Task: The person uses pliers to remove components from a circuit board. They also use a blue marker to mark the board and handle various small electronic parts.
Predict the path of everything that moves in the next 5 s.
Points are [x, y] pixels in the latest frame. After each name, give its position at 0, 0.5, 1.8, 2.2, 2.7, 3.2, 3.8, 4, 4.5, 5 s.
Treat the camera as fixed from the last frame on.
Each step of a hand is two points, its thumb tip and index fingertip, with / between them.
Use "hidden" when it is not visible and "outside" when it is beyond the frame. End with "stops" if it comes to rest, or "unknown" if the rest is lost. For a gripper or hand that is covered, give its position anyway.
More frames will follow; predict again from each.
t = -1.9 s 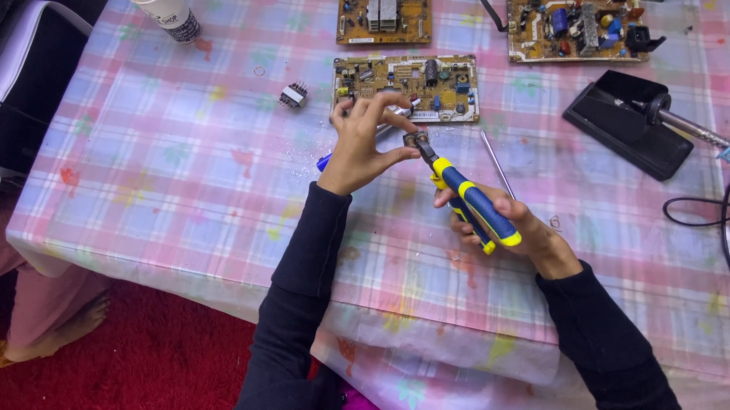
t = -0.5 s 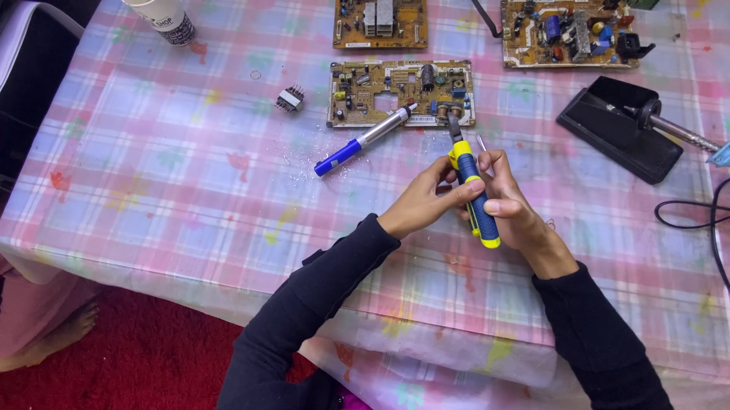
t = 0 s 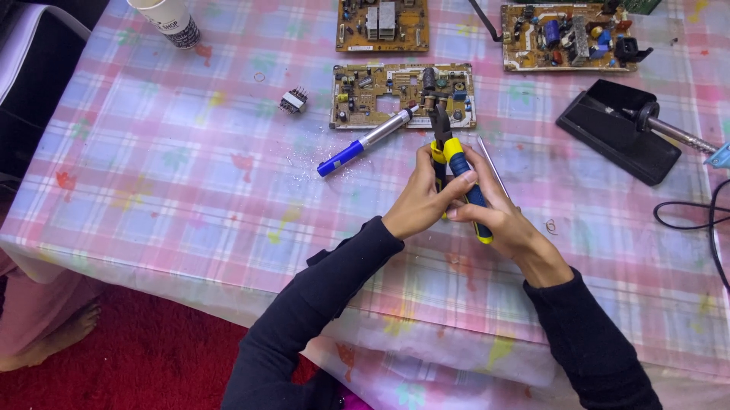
blue and yellow cutting pliers: [455, 169] [439, 141] [431, 143] [426, 140] [437, 137] [422, 139] [424, 140] [427, 142] [420, 149] [421, 144]
small black copper-wound coil component: [432, 102] [408, 79] [401, 90] [394, 92] [406, 79] [392, 95] [394, 96] [397, 95] [386, 103] [389, 100]
left hand: [473, 177]/[449, 149] [453, 148]/[429, 125] [473, 174]/[424, 144] [473, 173]/[427, 145] [480, 185]/[420, 137] [470, 164]/[418, 143] [466, 161]/[422, 144] [465, 163]/[420, 145] [463, 170]/[414, 141] [467, 161]/[416, 139]
right hand: [445, 213]/[451, 141] [434, 162]/[435, 160] [446, 191]/[441, 180] [433, 193]/[430, 191] [441, 173]/[448, 167] [434, 169]/[432, 172] [427, 182]/[425, 186] [429, 170]/[427, 177] [420, 185]/[408, 178] [428, 197]/[421, 181]

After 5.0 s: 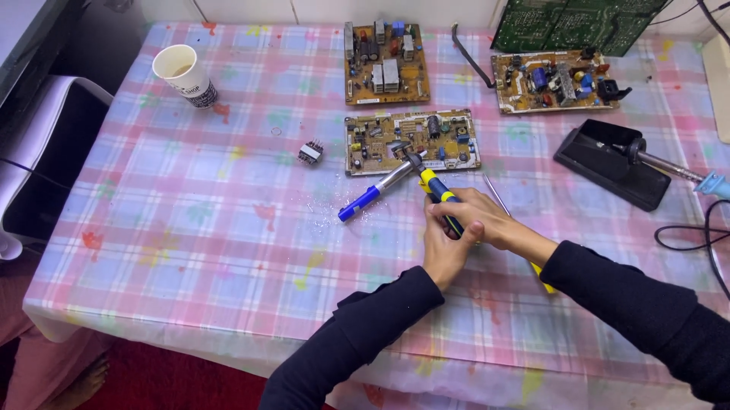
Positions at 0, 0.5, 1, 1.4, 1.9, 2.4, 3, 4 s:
blue and yellow cutting pliers: [437, 190] [468, 186] [436, 188] [439, 188] [460, 180] [440, 187] [491, 164] [507, 152]
small black copper-wound coil component: [401, 149] [444, 134] [408, 153] [407, 145] [430, 122] [415, 136] [451, 113] [494, 82]
left hand: [488, 209]/[431, 185] [519, 239]/[461, 185] [479, 213]/[454, 187] [482, 217]/[446, 185] [494, 232]/[439, 173] [480, 219]/[424, 180] [478, 205]/[437, 153] [436, 169]/[427, 162]
right hand: [445, 237]/[436, 222] [461, 206]/[473, 178] [425, 206]/[437, 215] [429, 212]/[439, 217] [454, 210]/[459, 170] [440, 218]/[427, 215] [484, 200]/[480, 170] [492, 190]/[489, 150]

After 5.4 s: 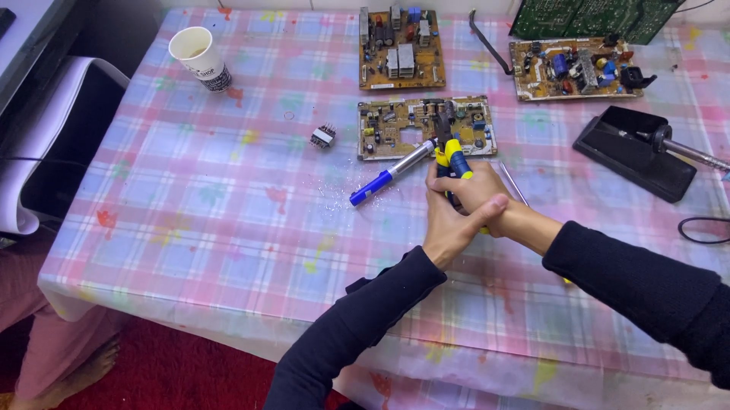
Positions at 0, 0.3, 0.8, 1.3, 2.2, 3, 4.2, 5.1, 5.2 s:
blue and yellow cutting pliers: [454, 162] [442, 162] [441, 157] [527, 176] [551, 159] [579, 194] [624, 182] [581, 193] [561, 194]
small black copper-wound coil component: [439, 110] [423, 112] [424, 105] [480, 143] [508, 127] [508, 127] [516, 121] [469, 156] [460, 158]
left hand: [507, 196]/[437, 158] [485, 182]/[423, 160] [479, 184]/[420, 159] [458, 166]/[442, 140] [440, 156]/[435, 149] [465, 68]/[469, 52] [511, 129]/[507, 97] [471, 163]/[456, 142] [461, 165]/[447, 141]
right hand: [423, 182]/[435, 184] [422, 177]/[433, 177] [423, 171]/[430, 174] [545, 197]/[531, 181] [558, 187]/[538, 142] [597, 199]/[588, 177] [663, 175]/[621, 158] [618, 191]/[556, 174] [604, 191]/[532, 188]

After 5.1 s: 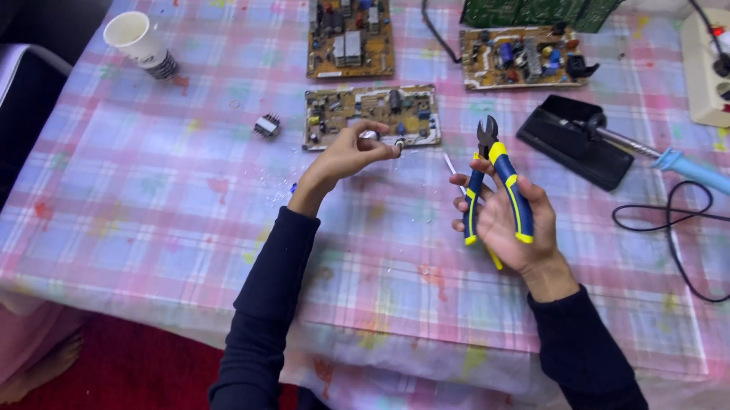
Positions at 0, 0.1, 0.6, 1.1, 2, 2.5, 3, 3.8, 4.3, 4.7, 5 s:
blue and yellow cutting pliers: [495, 182] [475, 183] [426, 179] [440, 175] [435, 177] [436, 176] [425, 187] [421, 197] [427, 192] [435, 184] [437, 181]
small black copper-wound coil component: [398, 146] [385, 148] [373, 153] [362, 158] [367, 162] [373, 171] [367, 164] [365, 155] [386, 170] [390, 165] [375, 155]
left hand: [397, 153]/[388, 132] [383, 155]/[376, 131] [371, 151]/[343, 121] [360, 134]/[343, 114] [361, 169]/[354, 149] [365, 170]/[357, 151] [367, 176]/[358, 150] [373, 164]/[355, 139] [360, 153]/[351, 135] [394, 173]/[382, 136] [371, 162]/[362, 136]
right hand: [523, 181]/[475, 164] [510, 180]/[452, 178] [431, 178]/[409, 179] [450, 174]/[427, 177] [456, 173]/[421, 182] [457, 169]/[422, 181] [463, 171]/[405, 191] [452, 186]/[407, 210] [460, 178]/[409, 202] [477, 168]/[417, 188] [481, 169]/[419, 187]

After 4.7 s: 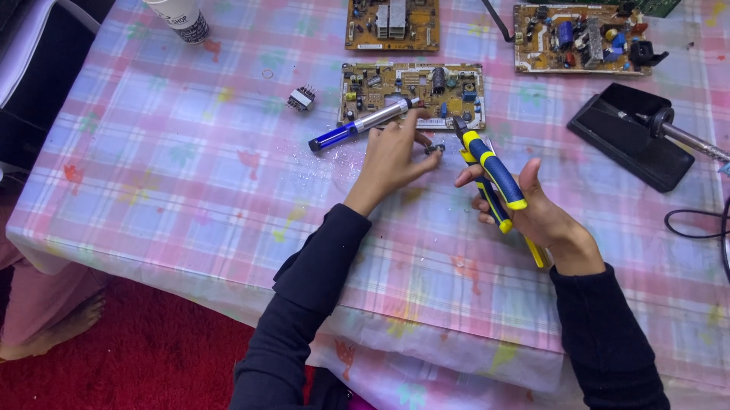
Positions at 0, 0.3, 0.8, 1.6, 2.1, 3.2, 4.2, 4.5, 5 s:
blue and yellow cutting pliers: [487, 173] [488, 170] [488, 171] [475, 190] [477, 189] [476, 169] [542, 140] [540, 139] [525, 148]
small black copper-wound coil component: [435, 149] [418, 138] [423, 147] [422, 147] [407, 135] [431, 103] [467, 151] [450, 154] [444, 151]
left hand: [437, 158]/[429, 117] [413, 144]/[406, 116] [434, 164]/[433, 133] [420, 160]/[413, 127] [408, 139]/[394, 108] [417, 109]/[400, 88] [461, 165]/[460, 131] [451, 138]/[423, 122] [426, 162]/[436, 138]
right hand: [541, 160]/[463, 175] [543, 161]/[465, 175] [541, 159]/[463, 174] [528, 163]/[449, 194] [546, 173]/[447, 190] [525, 192]/[460, 185] [604, 152]/[512, 144] [604, 151]/[509, 144] [599, 161]/[496, 153]

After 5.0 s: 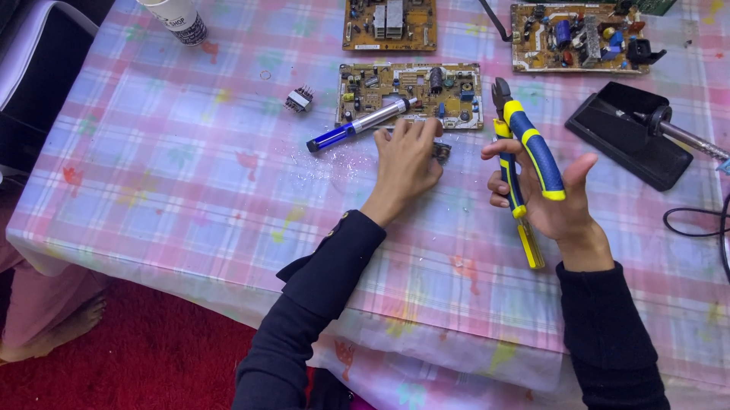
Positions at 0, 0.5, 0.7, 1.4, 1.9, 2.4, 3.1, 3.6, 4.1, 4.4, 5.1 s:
blue and yellow cutting pliers: [521, 148] [508, 157] [507, 157] [496, 191] [485, 193] [479, 190] [478, 187] [481, 180] [493, 158] [477, 165] [467, 173]
small black copper-wound coil component: [441, 151] [435, 152] [432, 150] [430, 148] [430, 148] [430, 144] [425, 143] [426, 140] [450, 106] [433, 109] [422, 117]
blue and silver marker-like desoldering pump: [358, 126] [358, 126] [358, 126] [361, 125] [381, 140] [384, 146] [372, 132] [375, 125] [355, 128] [349, 132] [349, 132]
left hand: [424, 162]/[434, 139] [429, 167]/[436, 132] [423, 165]/[433, 129] [359, 135]/[356, 117] [378, 153]/[369, 140] [379, 159]/[370, 145] [360, 148]/[358, 132] [364, 142]/[365, 122] [357, 134]/[357, 112] [412, 125]/[404, 100] [421, 133]/[407, 103]
right hand: [595, 161]/[493, 153] [584, 163]/[481, 159] [583, 164]/[482, 161] [541, 171]/[466, 202] [520, 166]/[460, 198] [483, 183]/[455, 192] [482, 188]/[454, 192] [489, 182]/[457, 188] [513, 160]/[467, 159] [493, 174]/[452, 169] [482, 189]/[444, 184]

